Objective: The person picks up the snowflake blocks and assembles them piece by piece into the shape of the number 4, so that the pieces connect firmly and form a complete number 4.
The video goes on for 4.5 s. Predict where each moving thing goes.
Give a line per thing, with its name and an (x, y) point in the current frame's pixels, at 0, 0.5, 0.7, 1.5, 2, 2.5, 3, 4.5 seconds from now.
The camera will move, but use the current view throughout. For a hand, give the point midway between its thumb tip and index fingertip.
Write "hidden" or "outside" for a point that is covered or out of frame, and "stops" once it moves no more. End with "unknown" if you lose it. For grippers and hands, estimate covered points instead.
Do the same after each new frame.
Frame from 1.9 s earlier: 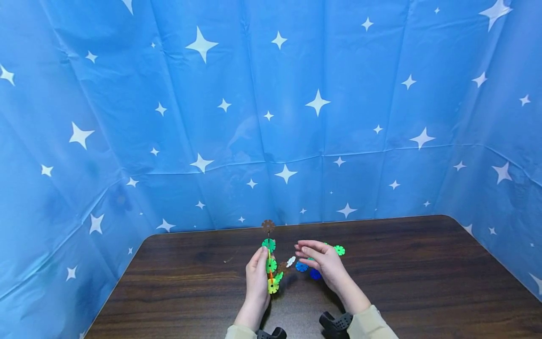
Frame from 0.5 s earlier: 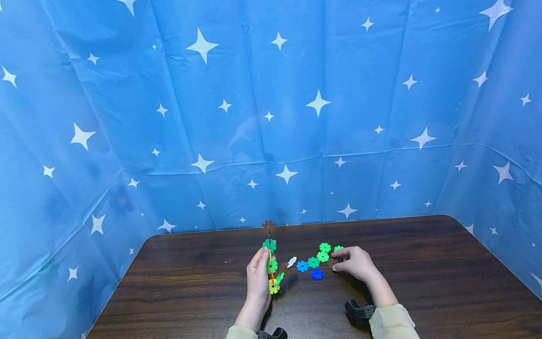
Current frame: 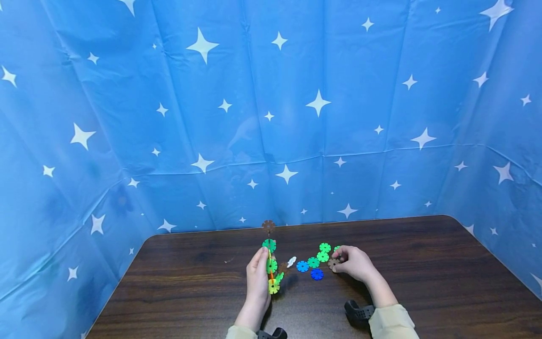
brown snowflake block: (334, 264) (325, 252) (313, 252) (299, 251) (299, 251) (299, 252) stops
right hand: (323, 257) (314, 245) (305, 242) (293, 243) (293, 243) (293, 244) (293, 244) (299, 238)

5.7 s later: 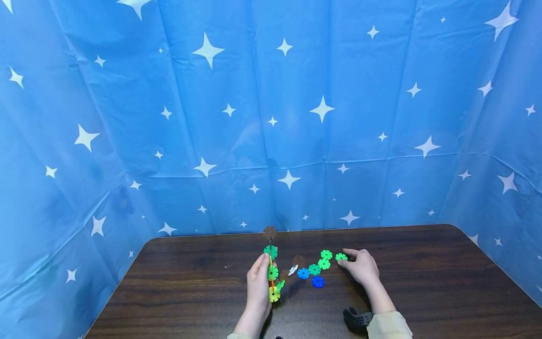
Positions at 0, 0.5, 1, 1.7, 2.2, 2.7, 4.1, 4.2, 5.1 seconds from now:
green snowflake block: (341, 258) (343, 260) (334, 256) (310, 253) (308, 255) (307, 257) (303, 253) stops
right hand: (331, 249) (332, 253) (324, 246) (303, 244) (301, 247) (299, 247) (294, 241) stops

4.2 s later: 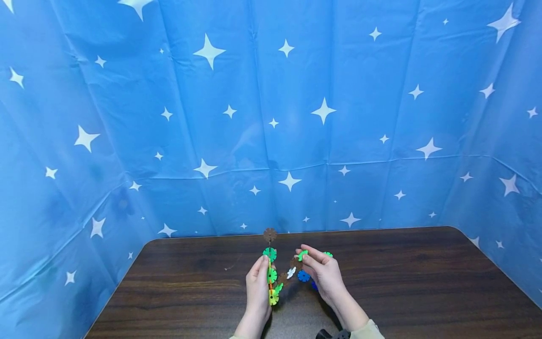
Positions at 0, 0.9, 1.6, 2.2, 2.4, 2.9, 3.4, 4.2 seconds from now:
multicolored snowflake block assembly: (273, 275) (271, 275) (276, 264) (281, 246) (278, 246) (271, 249) stops
brown snowflake block: (296, 263) (297, 263) (302, 255) (309, 244) (305, 244) (296, 250) stops
green snowflake block: (302, 255) (304, 257) (310, 250) (317, 242) (315, 243) (305, 248) stops
left hand: (266, 251) (264, 249) (266, 244) (276, 248) (279, 249) (277, 247) stops
right hand: (294, 243) (295, 245) (301, 238) (309, 231) (307, 232) (298, 236) (296, 239) (323, 235)

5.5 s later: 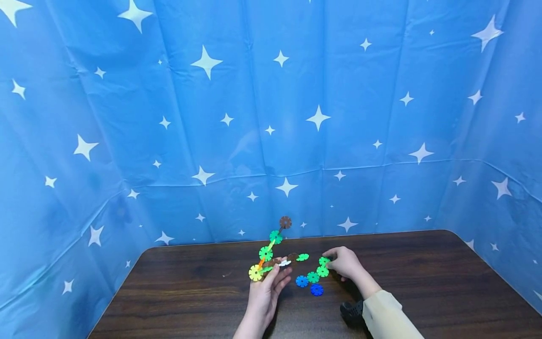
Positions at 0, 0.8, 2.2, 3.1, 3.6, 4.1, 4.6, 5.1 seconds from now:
green snowflake block: (324, 262) (321, 254) (313, 256) (311, 258) (310, 261) (312, 259) (311, 257) (309, 256)
right hand: (314, 253) (312, 245) (304, 245) (302, 248) (301, 250) (311, 246) (314, 266) (313, 264)

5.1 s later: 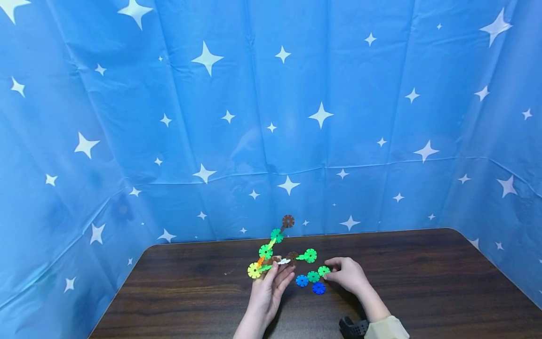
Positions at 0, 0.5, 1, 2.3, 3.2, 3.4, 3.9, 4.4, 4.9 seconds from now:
green snowflake block: (324, 271) (324, 273) (317, 269) (301, 270) (299, 269) (297, 269) (295, 273) stops
right hand: (315, 263) (315, 264) (308, 260) (295, 259) (291, 260) (290, 262) stops

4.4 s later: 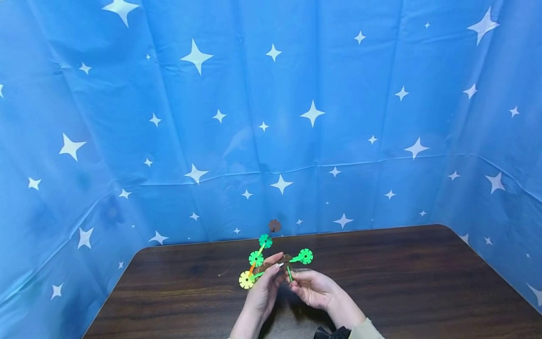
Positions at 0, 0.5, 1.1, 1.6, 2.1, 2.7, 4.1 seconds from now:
dark blue snowflake block: (312, 287) (312, 287) (312, 287) (312, 287) (312, 286) (314, 285) (296, 292)
right hand: (283, 266) (281, 265) (297, 263) (304, 276) (305, 277) (305, 275) (288, 281)

